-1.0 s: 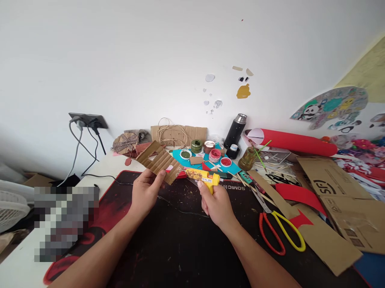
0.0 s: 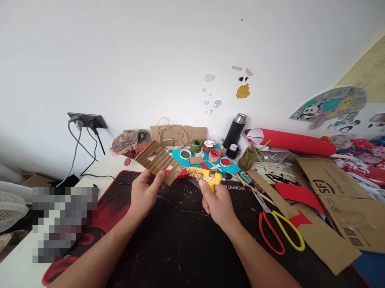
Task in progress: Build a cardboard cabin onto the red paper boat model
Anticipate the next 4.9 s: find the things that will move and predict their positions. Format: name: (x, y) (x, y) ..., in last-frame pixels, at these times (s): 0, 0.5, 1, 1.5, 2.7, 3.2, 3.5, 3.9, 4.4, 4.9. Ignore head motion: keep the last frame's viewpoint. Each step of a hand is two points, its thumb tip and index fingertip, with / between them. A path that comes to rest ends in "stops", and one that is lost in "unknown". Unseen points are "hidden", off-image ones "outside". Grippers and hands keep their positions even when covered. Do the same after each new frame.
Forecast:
cardboard cabin piece with two windows: (159, 162) (159, 163) (159, 162) (157, 161) (175, 183) (176, 194) stops
left hand: (164, 171)/(163, 176) (166, 171)/(164, 176) (165, 171)/(163, 176) (163, 170)/(162, 175) (176, 181)/(175, 189) (178, 190)/(175, 198) (180, 193)/(179, 199) (180, 190)/(181, 197) (179, 191)/(178, 199) (180, 191)/(177, 199)
right hand: (199, 178)/(206, 200) (200, 178)/(206, 198) (200, 177)/(207, 197) (199, 179)/(205, 198) (202, 178)/(197, 189) (198, 180)/(203, 197) (198, 180)/(205, 200) (198, 180)/(206, 203) (198, 181)/(203, 201) (198, 181)/(204, 201)

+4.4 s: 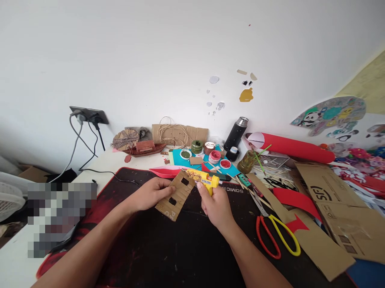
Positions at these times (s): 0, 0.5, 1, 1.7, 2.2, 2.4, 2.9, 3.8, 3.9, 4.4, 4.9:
cardboard cabin piece with two windows: (177, 194) (177, 193) (176, 187) (189, 202) (194, 226) (185, 197) (178, 178) (185, 191) stops
yellow hot glue gun: (205, 178) (205, 178) (216, 172) (212, 171) (210, 172) (214, 172) (206, 177) stops
left hand: (180, 191)/(177, 198) (180, 190)/(176, 198) (177, 183)/(174, 194) (188, 197)/(189, 211) (197, 223)/(193, 237) (185, 194)/(184, 207) (180, 177)/(180, 182) (186, 189)/(184, 198) stops
right hand: (198, 182)/(203, 202) (198, 181)/(203, 201) (214, 172)/(204, 182) (208, 174)/(199, 176) (209, 172)/(196, 181) (214, 170)/(202, 175) (203, 180)/(195, 190) (201, 179)/(200, 198) stops

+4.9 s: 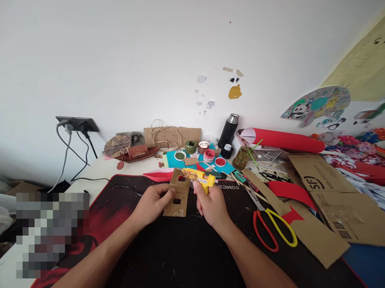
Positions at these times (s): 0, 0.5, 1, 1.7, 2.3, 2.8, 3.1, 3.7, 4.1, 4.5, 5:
left hand: (179, 190)/(177, 200) (179, 190)/(177, 199) (179, 190)/(177, 198) (178, 190)/(177, 198) (178, 187)/(174, 198) (176, 186)/(174, 198) (175, 185)/(175, 196) (174, 185)/(175, 195) (174, 185)/(174, 195) (173, 185)/(175, 193) (173, 184)/(175, 191)

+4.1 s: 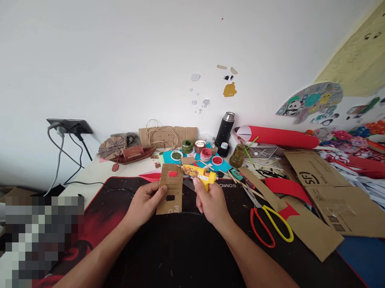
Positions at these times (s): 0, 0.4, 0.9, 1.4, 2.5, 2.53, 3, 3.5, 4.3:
cardboard cabin piece with two windows: (171, 188) (170, 188) (170, 187) (169, 187) (168, 186) (168, 186) (169, 187) (159, 180) (75, 180)
yellow hot glue gun: (200, 174) (200, 174) (201, 174) (203, 173) (203, 172) (203, 172) (204, 172) (197, 174) (125, 194)
left hand: (170, 186)/(171, 195) (169, 185)/(171, 193) (168, 184)/(171, 191) (167, 184)/(170, 192) (167, 184)/(168, 191) (167, 184)/(168, 191) (168, 185)/(169, 192) (155, 179)/(158, 187) (68, 178)/(85, 181)
right hand: (194, 176)/(199, 200) (194, 176)/(199, 200) (194, 175)/(200, 200) (196, 174)/(202, 201) (196, 174)/(203, 201) (196, 174)/(202, 201) (197, 173)/(203, 202) (191, 178)/(193, 194) (120, 201)/(125, 194)

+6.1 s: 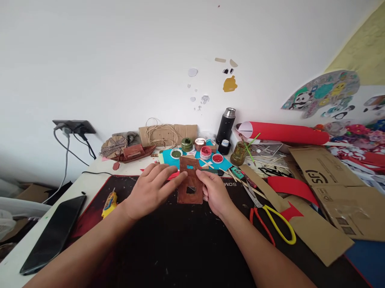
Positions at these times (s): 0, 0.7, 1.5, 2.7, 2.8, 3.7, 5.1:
cardboard cabin piece with two windows: (191, 180) (174, 176) (201, 165) (184, 181) (184, 182) (181, 185) (184, 180)
red paper boat: (173, 175) (173, 175) (168, 174) (180, 198) (180, 199) (180, 199) (174, 200)
left hand: (171, 180)/(183, 177) (171, 171)/(172, 172) (160, 178)/(164, 176) (174, 205)/(177, 206) (175, 206)/(178, 206) (177, 207)/(180, 206) (166, 184)/(171, 179)
right hand: (195, 169)/(199, 183) (189, 180)/(186, 175) (198, 169)/(200, 175) (187, 181)/(191, 190) (187, 181)/(189, 190) (185, 184)/(182, 186) (186, 183)/(184, 186)

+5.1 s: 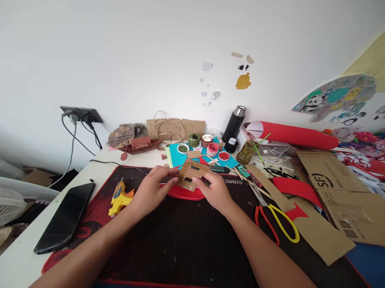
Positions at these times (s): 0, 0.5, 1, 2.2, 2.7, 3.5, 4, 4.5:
cardboard cabin piece with two windows: (192, 174) (188, 169) (189, 173) (193, 192) (202, 165) (195, 169) (193, 170) (191, 172)
left hand: (176, 177)/(179, 172) (182, 173)/(180, 177) (184, 176)/(182, 179) (190, 198)/(191, 200) (179, 177)/(180, 179) (176, 174)/(177, 172) (179, 177)/(179, 175) (179, 176)/(178, 178)
right hand: (194, 178)/(192, 181) (199, 174)/(195, 176) (200, 174)/(197, 176) (196, 188)/(187, 190) (208, 168)/(206, 174) (198, 174)/(198, 178) (195, 177)/(194, 177) (193, 180)/(194, 185)

